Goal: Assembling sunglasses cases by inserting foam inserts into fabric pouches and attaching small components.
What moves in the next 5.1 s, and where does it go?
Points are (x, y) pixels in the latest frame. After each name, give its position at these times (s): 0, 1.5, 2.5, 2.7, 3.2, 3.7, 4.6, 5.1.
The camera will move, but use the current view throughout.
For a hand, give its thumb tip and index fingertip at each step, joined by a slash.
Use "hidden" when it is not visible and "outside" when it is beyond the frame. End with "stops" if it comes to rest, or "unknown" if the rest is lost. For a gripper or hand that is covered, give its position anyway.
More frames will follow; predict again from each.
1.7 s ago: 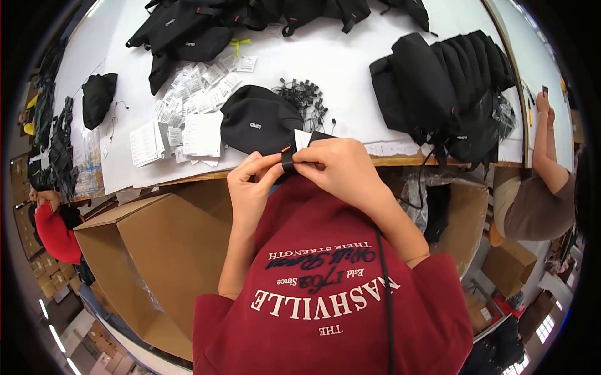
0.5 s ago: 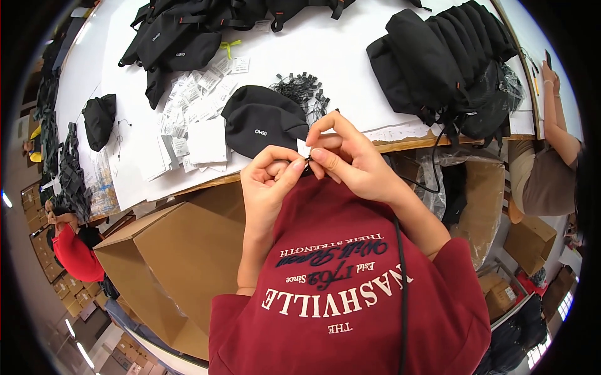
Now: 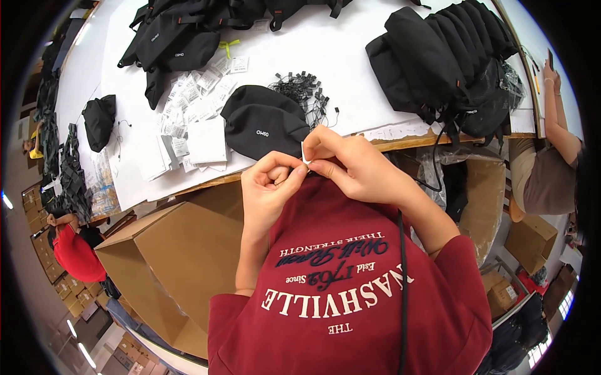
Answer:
black zippered fabric pouch: (265, 124) (268, 124) (280, 167) (281, 167) (277, 169) (289, 171) (302, 217) (302, 208)
black and white hang tag with string: (307, 153) (339, 183) hidden hidden hidden hidden (352, 156) (418, 83)
left hand: (303, 168)/(301, 169) (316, 194)/(310, 184) (280, 188)/(289, 174) (282, 190)/(288, 176) (276, 189)/(279, 178) (285, 201)/(289, 189) (284, 232)/(288, 218) (286, 225)/(288, 218)
right hand: (313, 163)/(315, 155) (284, 151)/(285, 133) (316, 173)/(323, 164) (317, 176)/(322, 167) (309, 182)/(309, 173) (313, 155)/(316, 150) (342, 176)/(344, 147) (422, 81)/(417, 80)

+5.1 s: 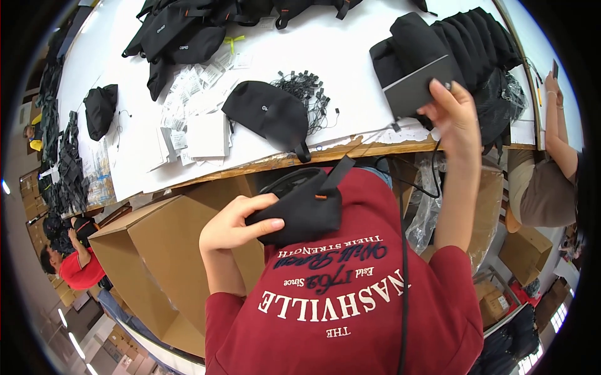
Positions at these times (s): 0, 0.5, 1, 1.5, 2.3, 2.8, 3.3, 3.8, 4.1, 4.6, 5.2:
black zippered fabric pouch: (297, 207) (304, 208) (299, 197) (297, 151) (299, 134) (287, 113) (283, 117) (273, 121) (245, 128) (271, 130) (315, 163)
black and white hang tag with string: (419, 87) (357, 96) (330, 96) hidden hidden hidden hidden hidden hidden hidden hidden
small white desiccant packet: hidden hidden hidden hidden (208, 85) (289, 115) hidden hidden hidden hidden hidden
left hand: (280, 223)/(282, 216) (292, 225)/(290, 219) (289, 215)/(288, 206) (311, 185)/(310, 173) (217, 92)/(212, 87) (257, 122)/(269, 105) (278, 120)/(276, 105) (266, 128)/(259, 106) (226, 136)/(225, 118) (264, 141)/(253, 120) (306, 158)/(311, 130)
right hand: (423, 85)/(418, 84) (366, 78)/(352, 93) (334, 91)/(346, 114) (325, 170)/(338, 160) (341, 165)/(331, 152) (328, 146)/(313, 126) (326, 135)/(322, 134) (336, 124)/(337, 124) (326, 155)/(337, 151) (335, 128)/(334, 108) (337, 107)/(337, 101)

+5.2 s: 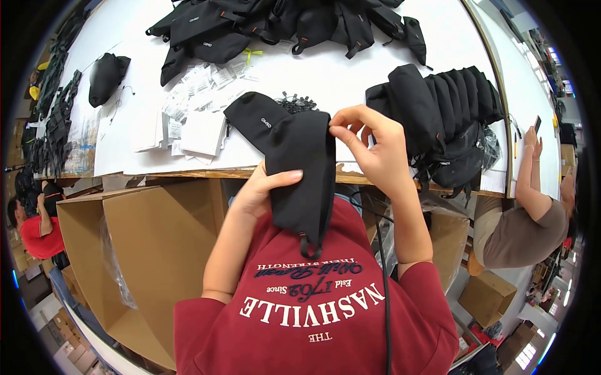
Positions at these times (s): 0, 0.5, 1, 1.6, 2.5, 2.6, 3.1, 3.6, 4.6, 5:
black zippered fabric pouch: (302, 176) (294, 183) (249, 141) (280, 138) (292, 165) (306, 155) (435, 100) (431, 91) stops
black string tag fastener: hidden hidden hidden hidden hidden hidden hidden hidden (355, 140) (341, 131)
left hand: (296, 170)/(302, 148) (304, 125)/(312, 131) (229, 64)/(252, 72) (235, 101)/(251, 102) (241, 160)/(253, 152) (239, 159)/(249, 142) (242, 146)/(217, 123) (219, 144)/(202, 126) (200, 131)/(195, 123) (201, 128)/(193, 124)
right hand: (334, 129)/(335, 124) (319, 143)/(323, 138) (297, 204)/(298, 198) (324, 184)/(298, 149) (343, 185)/(337, 159) (356, 175)/(350, 150) (434, 133)/(440, 121) (322, 155)/(326, 149) (328, 156)/(332, 153) (340, 141)/(345, 144)

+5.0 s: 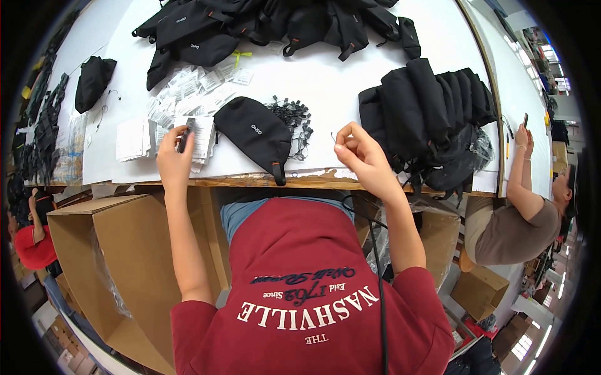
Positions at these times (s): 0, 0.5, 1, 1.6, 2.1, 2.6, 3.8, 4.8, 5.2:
black and white hang tag: (186, 136) (279, 162) (285, 171) (294, 188) (304, 198) (311, 156) (300, 171) (299, 188) (316, 194)
black string tag fastener: (335, 138) (304, 153) (305, 154) (300, 166) (300, 171) (290, 177) (298, 178) (296, 187) (295, 190)
left hand: (190, 134)/(181, 129) (276, 167)/(278, 141) (288, 173)/(297, 152) (292, 178)/(298, 160) (266, 171)/(266, 161) (272, 178)/(269, 171) (288, 184)/(286, 184) (288, 191)/(284, 187) (254, 177)/(249, 165)
right hand: (334, 149)/(339, 151) (305, 164)/(309, 162) (307, 164)/(314, 167) (306, 168)/(306, 169) (314, 175)/(312, 182) (299, 176)/(301, 175) (312, 169)/(305, 162) (334, 175)/(319, 150) (522, 270)/(541, 263)

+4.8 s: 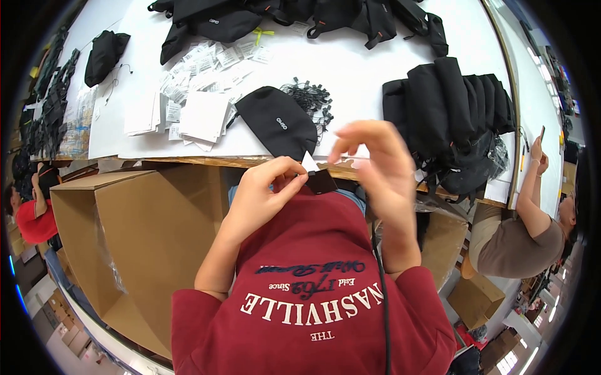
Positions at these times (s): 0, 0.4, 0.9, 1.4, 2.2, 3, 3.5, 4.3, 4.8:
black zippered fabric pouch: (277, 123) (285, 117) (285, 117) (285, 117) (283, 155) (284, 173) (257, 180) (270, 191) (298, 207)
black and white hang tag: (318, 177) (336, 185) (336, 185) (336, 185) hidden (338, 166) (326, 178) (397, 123) (372, 124)
black string tag fastener: (312, 175) (311, 178) (311, 178) hidden hidden hidden hidden (348, 138) (367, 159)
left hand: (303, 178)/(299, 174) (268, 160)/(262, 147) outside (328, 322)/(342, 317) (274, 169)/(284, 158) (264, 198)/(271, 189) (246, 196)/(233, 191) (263, 208)/(247, 204) (296, 229)/(280, 219)
right hand: (358, 168)/(344, 139) (534, 294)/(555, 294) (527, 308)/(523, 361) (271, 169)/(256, 133) (311, 159)/(304, 148) (314, 157)/(301, 147) (309, 195)/(308, 168) (393, 125)/(401, 119) (380, 115)/(361, 124)

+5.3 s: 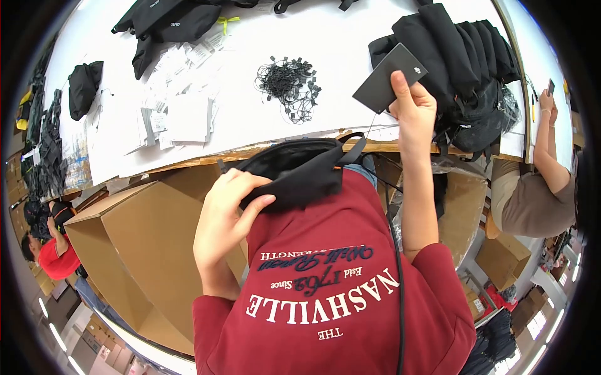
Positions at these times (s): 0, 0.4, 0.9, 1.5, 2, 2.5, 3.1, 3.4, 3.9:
black zippered fabric pouch: (285, 174) (300, 173) (303, 173) (297, 167) (293, 152) (276, 100) (258, 109) (291, 143) (301, 158)
left hand: (272, 202)/(267, 188) (293, 189)/(295, 180) (294, 173)/(297, 165) (217, 61)/(215, 56) (218, 56)/(216, 55) (232, 99)/(209, 69) (255, 104)/(257, 88) (290, 128)/(290, 105) (301, 137)/(306, 114)
right hand: (388, 73)/(394, 104) (306, 172)/(325, 162) (321, 187)/(332, 165) (324, 176)/(348, 162) (322, 167)/(343, 155) (319, 133)/(333, 120) (324, 124)/(333, 136) (334, 83)/(337, 57) (347, 101)/(351, 97)

